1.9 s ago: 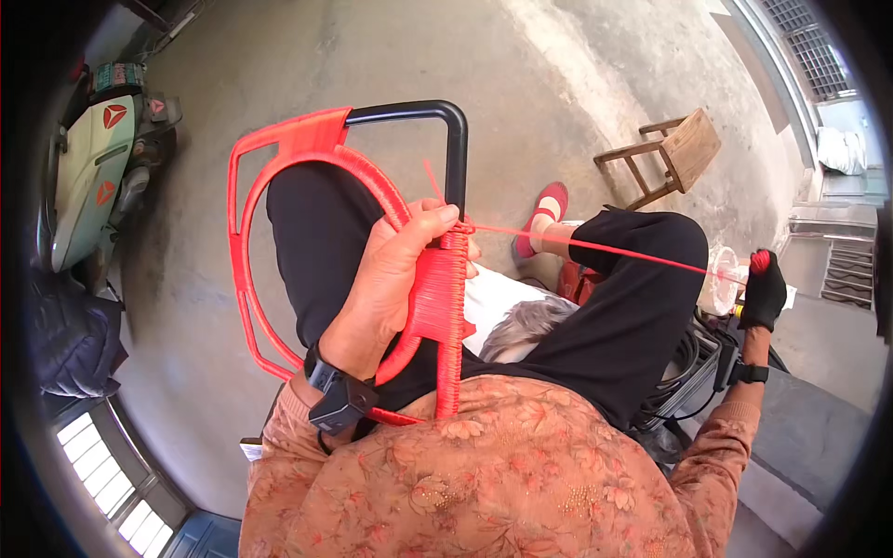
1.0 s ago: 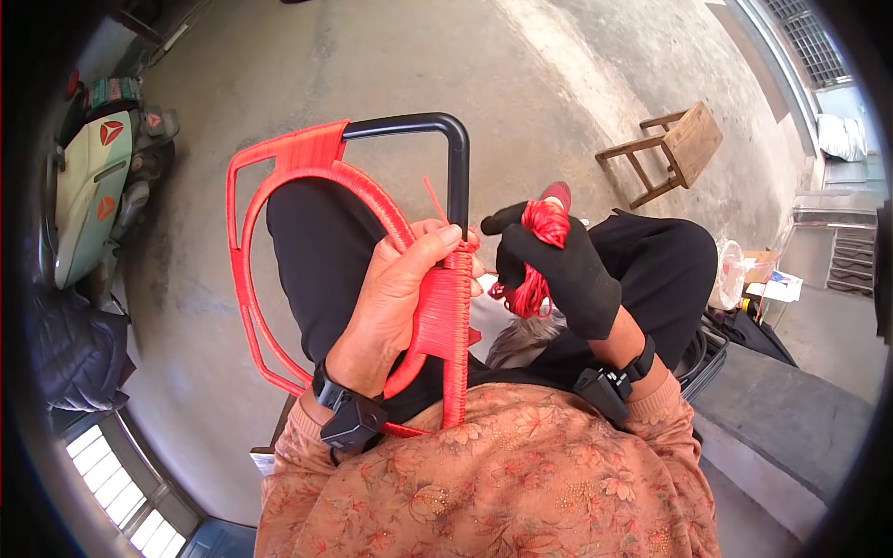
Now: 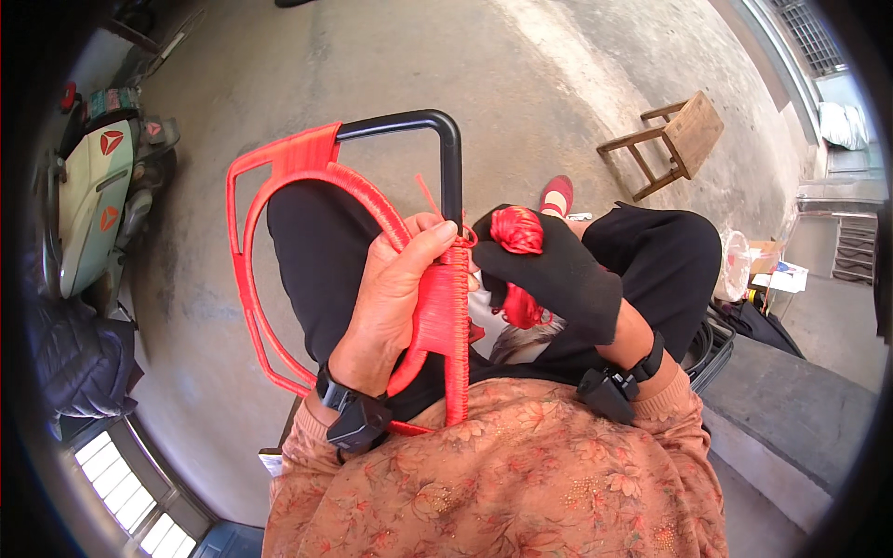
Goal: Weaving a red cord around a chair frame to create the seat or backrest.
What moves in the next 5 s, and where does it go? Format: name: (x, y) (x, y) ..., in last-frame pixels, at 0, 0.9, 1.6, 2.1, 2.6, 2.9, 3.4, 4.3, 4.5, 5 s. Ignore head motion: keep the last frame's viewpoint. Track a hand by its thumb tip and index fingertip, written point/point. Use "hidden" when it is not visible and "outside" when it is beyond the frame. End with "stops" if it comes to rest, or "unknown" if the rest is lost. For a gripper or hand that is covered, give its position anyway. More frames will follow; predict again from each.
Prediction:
bundle of red cord: (519, 258) (565, 242) (576, 262) (567, 267) (604, 216) (469, 118) (457, 142) (650, 228) (712, 297) (573, 240)
left hand: (443, 222)/(454, 226) (457, 234)/(470, 243) (451, 240)/(456, 255) (468, 246)/(468, 253) (466, 240)/(463, 256) (457, 229)/(476, 259) (421, 205)/(472, 240) (469, 235)/(467, 259) (470, 235)/(468, 256) (437, 218)/(466, 252)
right hand: (479, 248)/(479, 249) (579, 179)/(568, 214) (571, 218)/(581, 243) (561, 225)/(568, 249) (627, 182)/(601, 177) (505, 151)/(489, 96) (504, 205)/(507, 178) (669, 268)/(662, 248) (691, 292)/(686, 273) (549, 238)/(536, 202)

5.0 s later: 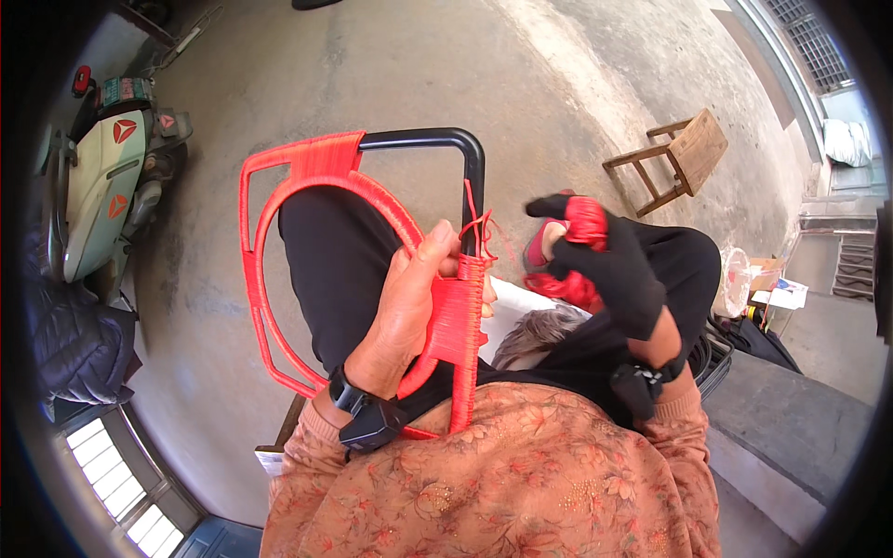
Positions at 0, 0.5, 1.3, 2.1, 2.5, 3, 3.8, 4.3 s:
bundle of red cord: (576, 251) (543, 258) (528, 259) (594, 292) (610, 287) (611, 286) (491, 284) (425, 227)
left hand: (448, 224)/(474, 259) (445, 223)/(474, 247) (450, 241)/(468, 261) (442, 246)/(466, 255) (467, 255)/(461, 258) (470, 250)/(462, 253) (409, 213)/(438, 209) (411, 218)/(447, 222)
right hand: (553, 248)/(543, 214) (511, 269)/(515, 252) (495, 267)/(488, 230) (552, 301)/(563, 288) (560, 302)/(565, 288) (563, 281)/(573, 269) (473, 230)/(447, 238) (477, 246)/(472, 162)

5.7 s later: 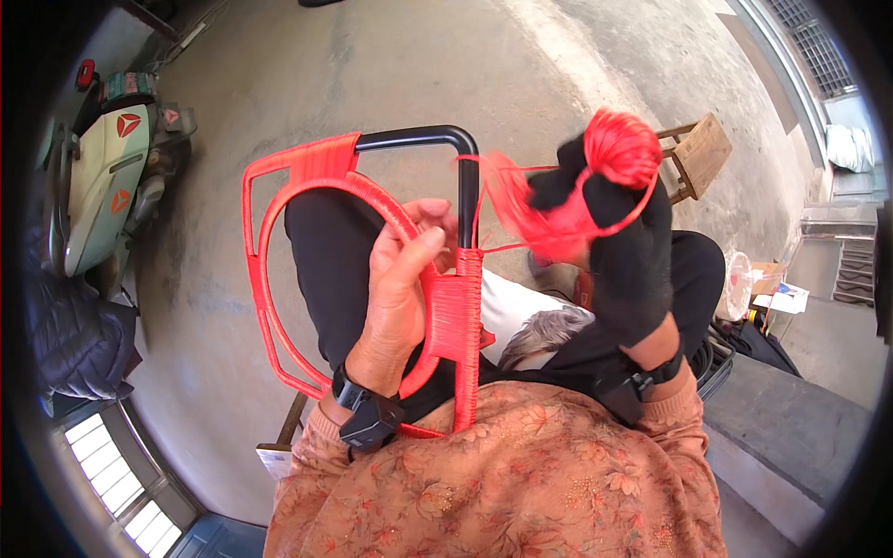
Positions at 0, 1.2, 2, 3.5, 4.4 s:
bundle of red cord: (579, 188) (519, 281) (550, 275) (531, 285) (534, 288)
left hand: (436, 232)/(436, 202) (458, 245)/(454, 201) (452, 239)/(455, 230) stops
right hand: (541, 208)/(535, 172) (491, 272)/(479, 252) (523, 277)/(527, 277) (499, 293)/(491, 278) (504, 293)/(500, 290)

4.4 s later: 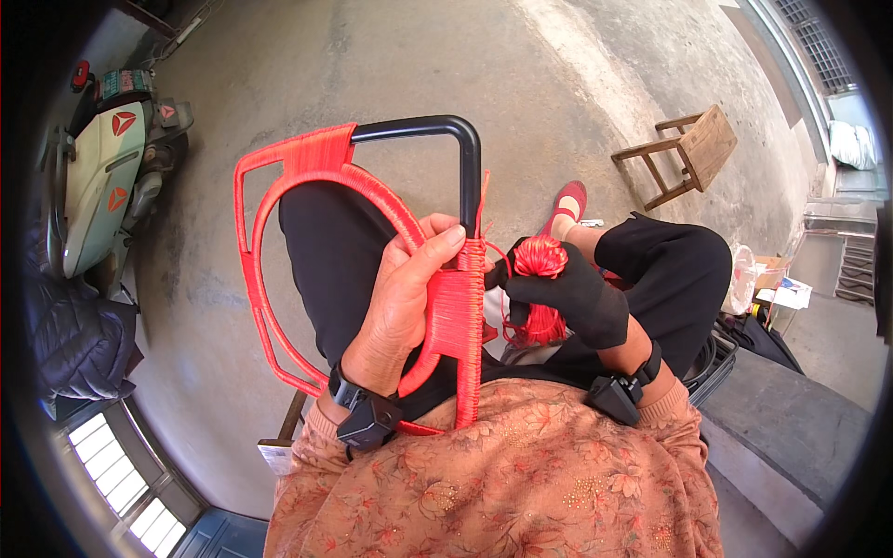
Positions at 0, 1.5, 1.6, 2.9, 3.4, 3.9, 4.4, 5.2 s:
bundle of red cord: (537, 283) (573, 269) (573, 269) (460, 193) (544, 148) (487, 147) (574, 202) (623, 240)
left hand: (453, 227)/(460, 228) (454, 226)/(472, 228) (455, 226)/(472, 227) (386, 209)/(427, 184) (427, 208)/(439, 193) (465, 224)/(484, 236) (482, 236)/(490, 245) (473, 234)/(475, 240)
right hand: (506, 288)/(502, 284) (583, 224)/(571, 249) (584, 223)/(572, 249) (484, 208)/(473, 169) (476, 204)/(461, 179) (471, 232)/(464, 203) (579, 217)/(572, 189) (624, 221)/(603, 205)

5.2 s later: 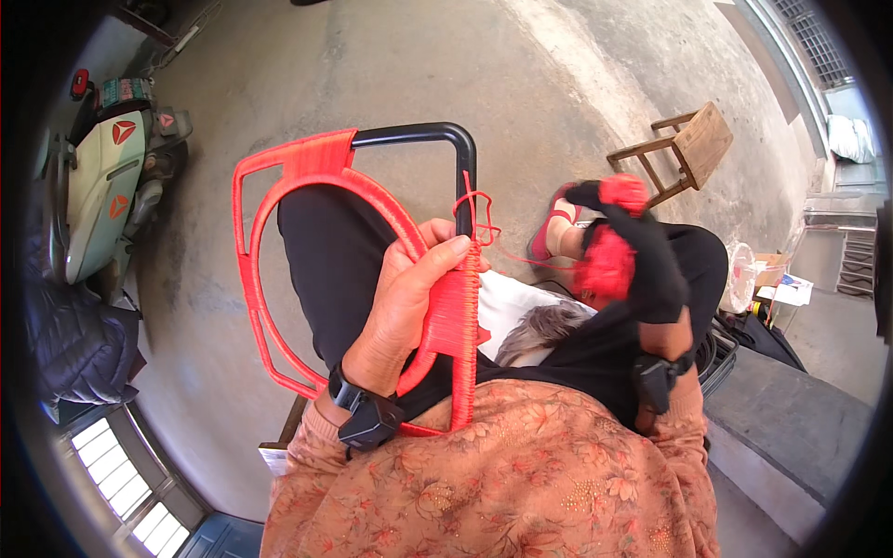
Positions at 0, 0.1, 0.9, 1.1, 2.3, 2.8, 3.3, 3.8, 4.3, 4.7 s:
bundle of red cord: (613, 240) (549, 235) (586, 267) (586, 264) (441, 195) (444, 199) (445, 201) (448, 211) (443, 206) (414, 198)
left hand: (460, 237)/(463, 242) (462, 239)/(463, 236) (461, 241)/(460, 229) (471, 249)/(476, 238) (434, 215)/(440, 199) (438, 213)/(459, 201) (436, 219)/(443, 202) (447, 227)/(443, 200) (439, 233)/(442, 202) (449, 233)/(436, 190)
right hand: (613, 221)/(592, 206) (532, 222)/(519, 203) (556, 273)/(565, 249) (578, 226)/(558, 235) (482, 175)/(447, 162) (546, 168)/(541, 143) (499, 206)/(492, 214) (533, 195)/(520, 133) (514, 159)/(506, 123) (463, 194)/(454, 154)

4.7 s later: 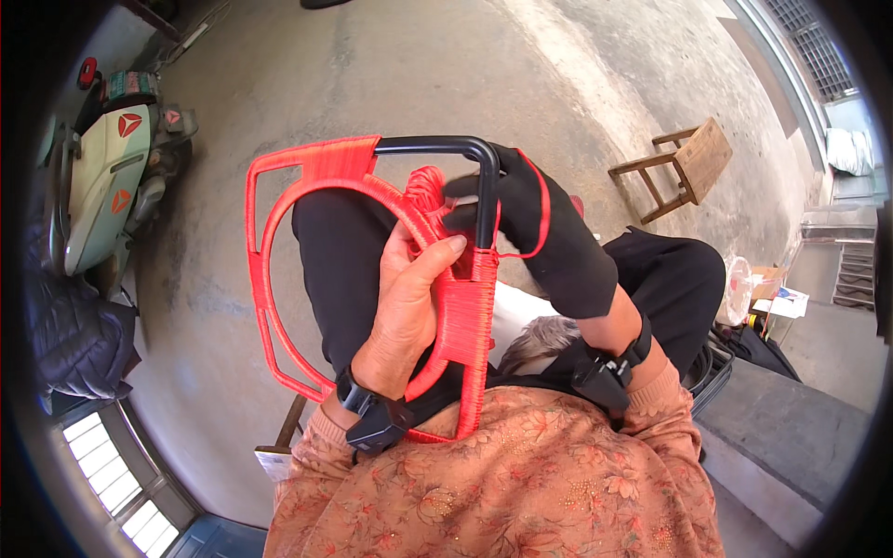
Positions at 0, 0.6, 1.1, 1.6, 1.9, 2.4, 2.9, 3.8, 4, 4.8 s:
black metal chair frame wrapped in red cord: (370, 282) (370, 283) (368, 283) (369, 279) (368, 280) (369, 279) (371, 275) (373, 280) (376, 293) (361, 326)
bundle of red cord: (427, 206) (492, 183) (687, 247) (522, 272) (535, 283) (535, 273) (569, 284) (556, 237) (491, 237) (461, 264)
left hand: (461, 242)/(448, 199) (440, 231)/(436, 198) (464, 240)/(469, 238) (468, 240)/(462, 207) (465, 232)/(479, 227) (473, 233)/(479, 222) (468, 232)/(471, 233) (453, 228)/(457, 225) (392, 233)/(425, 249) (330, 280)/(375, 265)
right hand: (476, 204)/(467, 165) (513, 190)/(509, 154) (698, 266)/(708, 238) (499, 264)/(488, 238) (504, 287)/(503, 270) (528, 262)/(505, 237) (540, 280)/(543, 277) (517, 227)/(523, 191) (448, 247)/(446, 202) (412, 271)/(429, 236)

